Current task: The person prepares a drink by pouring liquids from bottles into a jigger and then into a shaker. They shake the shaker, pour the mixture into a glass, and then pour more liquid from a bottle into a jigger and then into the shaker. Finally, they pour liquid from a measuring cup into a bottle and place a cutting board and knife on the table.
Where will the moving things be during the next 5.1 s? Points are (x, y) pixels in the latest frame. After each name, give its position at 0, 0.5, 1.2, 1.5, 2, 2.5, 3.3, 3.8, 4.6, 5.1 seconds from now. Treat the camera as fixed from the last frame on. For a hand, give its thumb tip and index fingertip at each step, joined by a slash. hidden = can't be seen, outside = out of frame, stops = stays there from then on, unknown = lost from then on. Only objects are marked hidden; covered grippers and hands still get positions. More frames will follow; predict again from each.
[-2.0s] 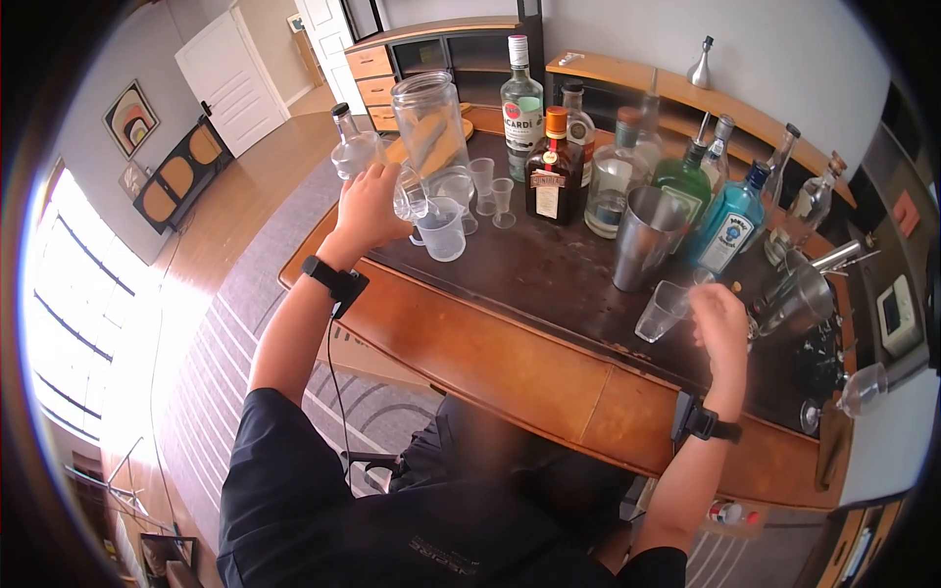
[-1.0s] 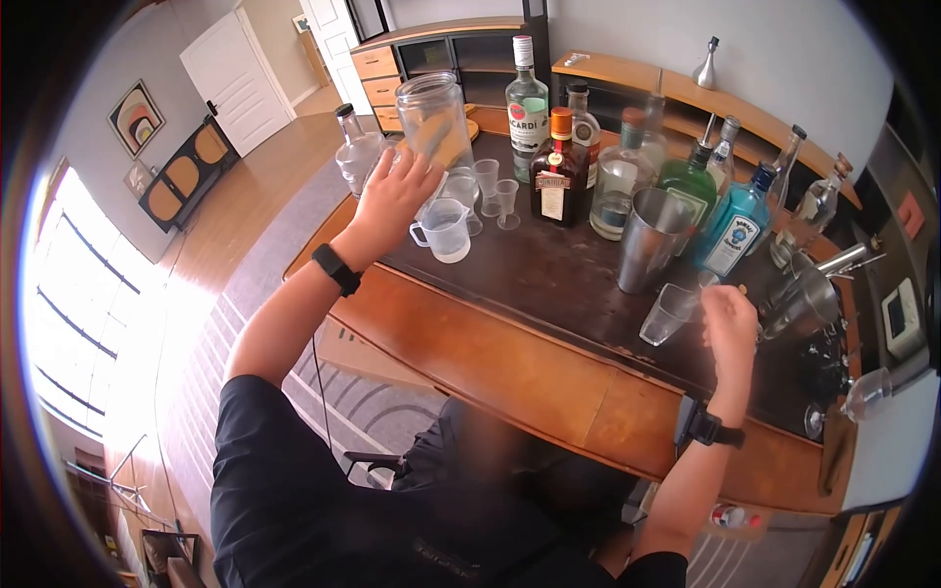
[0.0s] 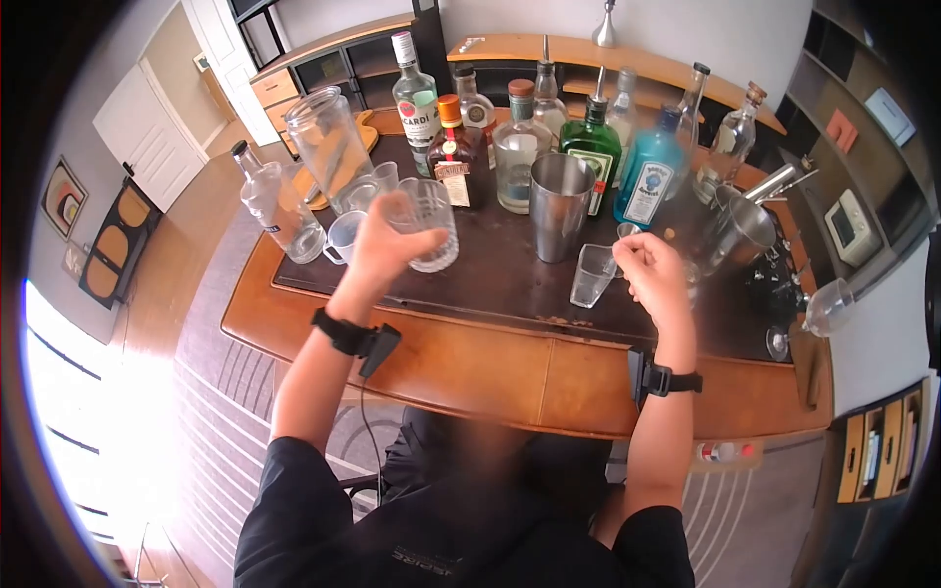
ribbed glass tumbler: (426, 225) (468, 238) stops
square shot glass: (593, 276) (592, 274) (584, 274) (599, 269) (393, 87) (381, 125) (381, 141) (381, 149) stops
left hand: (445, 235)/(411, 199) (485, 252)/(448, 216) (581, 296)/(578, 236) (587, 291)/(585, 262) (401, 110)/(381, 73) (375, 133)/(377, 109) (381, 138)/(385, 129) (376, 89)/(370, 85) (487, 252)/(446, 191) (486, 249)/(454, 193)
right hand: (614, 248)/(616, 252) (586, 282)/(607, 241) (585, 301)/(589, 244) (600, 309)/(605, 237) (600, 291)/(600, 254) (603, 283)/(605, 258) (594, 288)/(597, 263) (594, 286)/(596, 261) (673, 262)/(681, 253) (672, 275)/(694, 266)

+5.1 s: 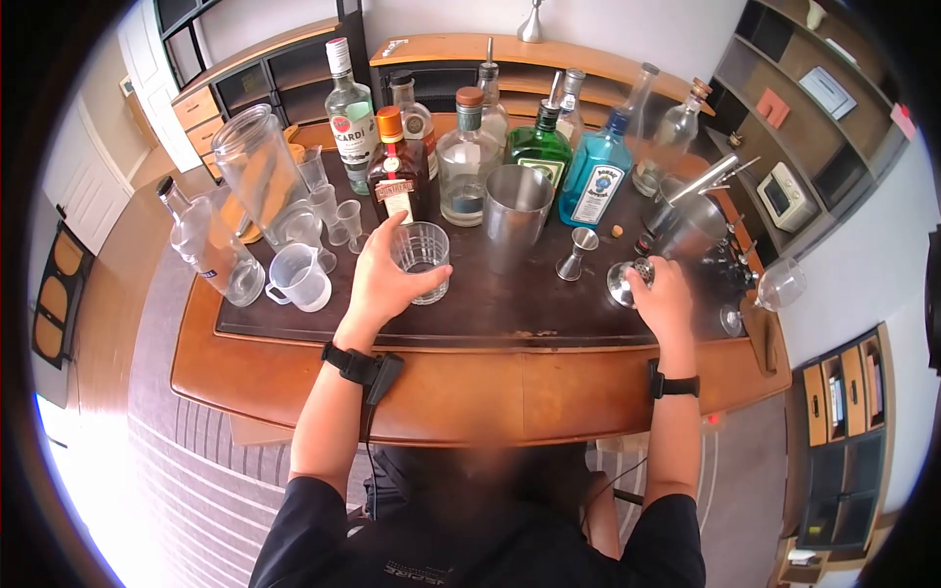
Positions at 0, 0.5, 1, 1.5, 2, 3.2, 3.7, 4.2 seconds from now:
left hand: (443, 272)/(402, 214) (451, 282)/(406, 216) (452, 284)/(406, 217) (448, 287)/(411, 233) stops
right hand: (630, 274)/(649, 262) (637, 276)/(659, 257) (581, 274)/(588, 267) (562, 272)/(575, 261) (501, 230)/(552, 183) (491, 249)/(517, 214) stops

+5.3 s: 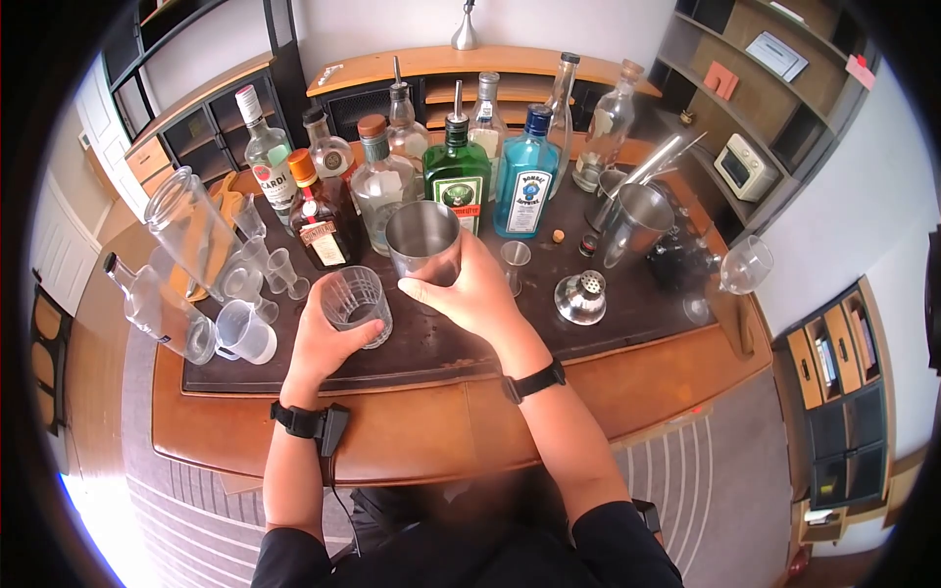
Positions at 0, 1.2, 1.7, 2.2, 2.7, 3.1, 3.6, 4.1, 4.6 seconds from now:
tall clear long-necked bottle: (557, 125) (557, 125) (557, 125) (557, 125) (557, 125) (557, 125) (559, 122) (559, 120) (594, 106)
black-topped cork stopper: (569, 59) (569, 59) (569, 59) (569, 59) (569, 59) (569, 59) (569, 59) (571, 61) (640, 12)
left hand: (379, 326)/(343, 274) (378, 327)/(334, 280) (378, 326)/(334, 280) (368, 312)/(323, 276) (341, 304)/(282, 264) (444, 289)/(375, 237) (466, 293)/(422, 245) (470, 301)/(421, 243) (472, 303)/(425, 244)
right hand: (408, 283)/(432, 245) (411, 286)/(427, 244) (411, 285)/(427, 239) (404, 287)/(436, 221) (613, 218)/(618, 213) (586, 134)/(598, 131) (552, 96)/(576, 96) (544, 95)/(563, 104) (602, 39)/(623, 56)

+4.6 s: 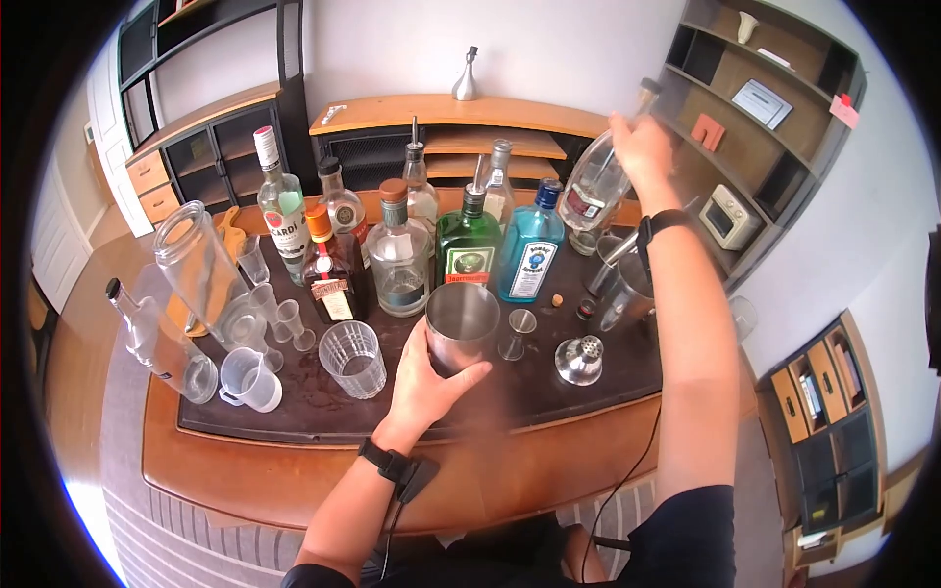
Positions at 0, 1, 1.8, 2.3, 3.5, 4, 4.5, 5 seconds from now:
tall clear long-necked bottle: (600, 179) (627, 299) (525, 389) (469, 387) (412, 355) stops
black-topped cork stopper: (650, 88) (748, 128) (582, 286) (497, 306) (396, 254) (396, 254) (398, 261) (365, 288)
steel jigger: (518, 334) (518, 334) hidden hidden (468, 396) stops
left hand: (485, 370)/(439, 311) (488, 372)/(442, 310) (539, 441)/(489, 348) (504, 413)/(453, 347) (443, 384)/(390, 331) (445, 387)/(388, 330) stops
right hand: (612, 114)/(629, 129) (664, 174)/(663, 206) (506, 350)/(540, 356) (477, 363)/(483, 343) (454, 401)/(478, 379) (459, 397)/(482, 381) (468, 337)/(497, 344) (345, 281)/(397, 250)

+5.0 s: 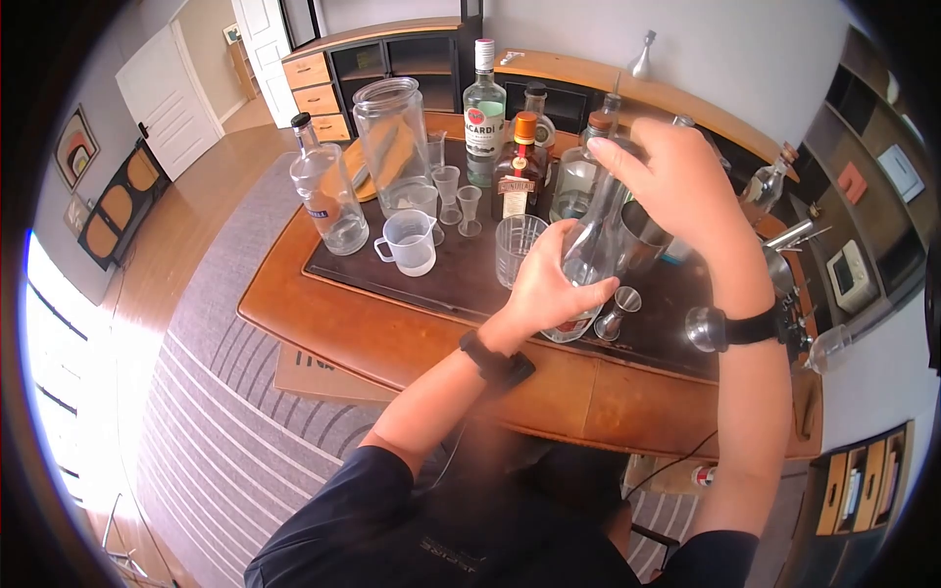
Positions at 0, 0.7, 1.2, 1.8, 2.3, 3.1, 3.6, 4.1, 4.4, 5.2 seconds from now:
tall clear long-necked bottle: (590, 253) (589, 253) (586, 253) (586, 265) (536, 296) (529, 295) (530, 286) (531, 282) stops
black-topped cork stopper: (625, 146) (625, 145) (626, 134) (664, 233) (677, 281) (673, 297) stops
left hand: (613, 287)/(573, 221) (610, 287)/(576, 224) (608, 288)/(581, 228) (606, 302)/(568, 233) (526, 325)/(532, 261) (507, 320)/(531, 266) (507, 310)/(539, 257) (504, 305)/(539, 252) (504, 303)/(541, 250) (505, 300)/(545, 247)
right hand: (595, 145)/(626, 147) (605, 151)/(631, 160) (610, 139)/(625, 135) (703, 236)/(696, 239) (683, 267)/(675, 273) (681, 284)/(670, 292) stops

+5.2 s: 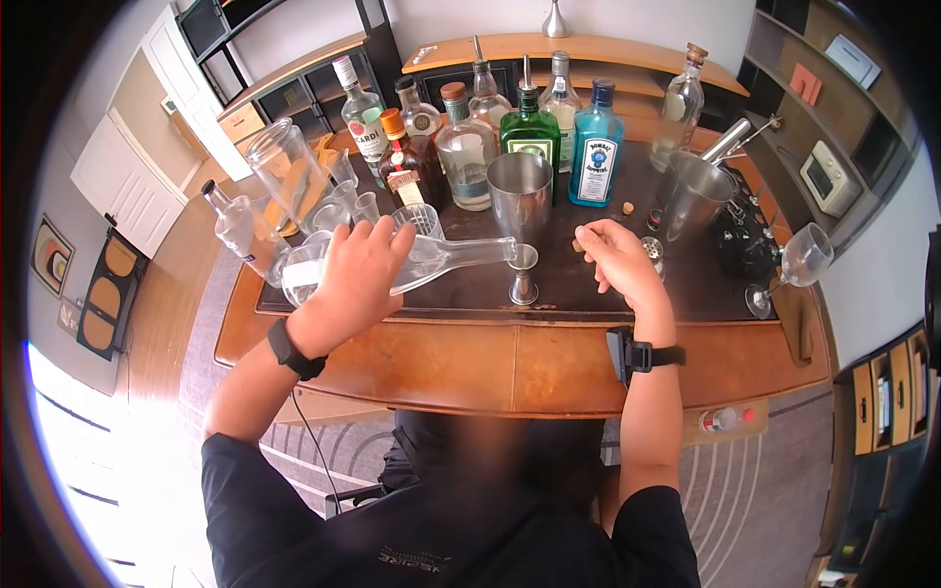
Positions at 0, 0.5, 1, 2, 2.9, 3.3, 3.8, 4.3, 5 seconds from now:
tall clear long-necked bottle: (407, 263) (407, 261) (410, 260) (411, 258) (414, 264) (422, 244) (469, 240) (467, 241) (450, 237)
black-topped cork stopper: (578, 244) (580, 245) (580, 245) (580, 244) (579, 244) (584, 216) (498, 120) (473, 115) (474, 133)
left hand: (389, 291)/(406, 231) (390, 290)/(405, 229) (391, 290)/(408, 229) (390, 288)/(410, 226) (400, 297)/(408, 233) (431, 287)/(403, 218) (485, 284)/(451, 217) stops
right hand: (578, 227)/(577, 240) (579, 227)/(579, 240) (579, 227)/(579, 240) (581, 228)/(579, 240) (580, 229)/(579, 239) (589, 205)/(587, 204) (496, 107)/(502, 100) (461, 133)/(475, 113) (449, 179)/(460, 124)

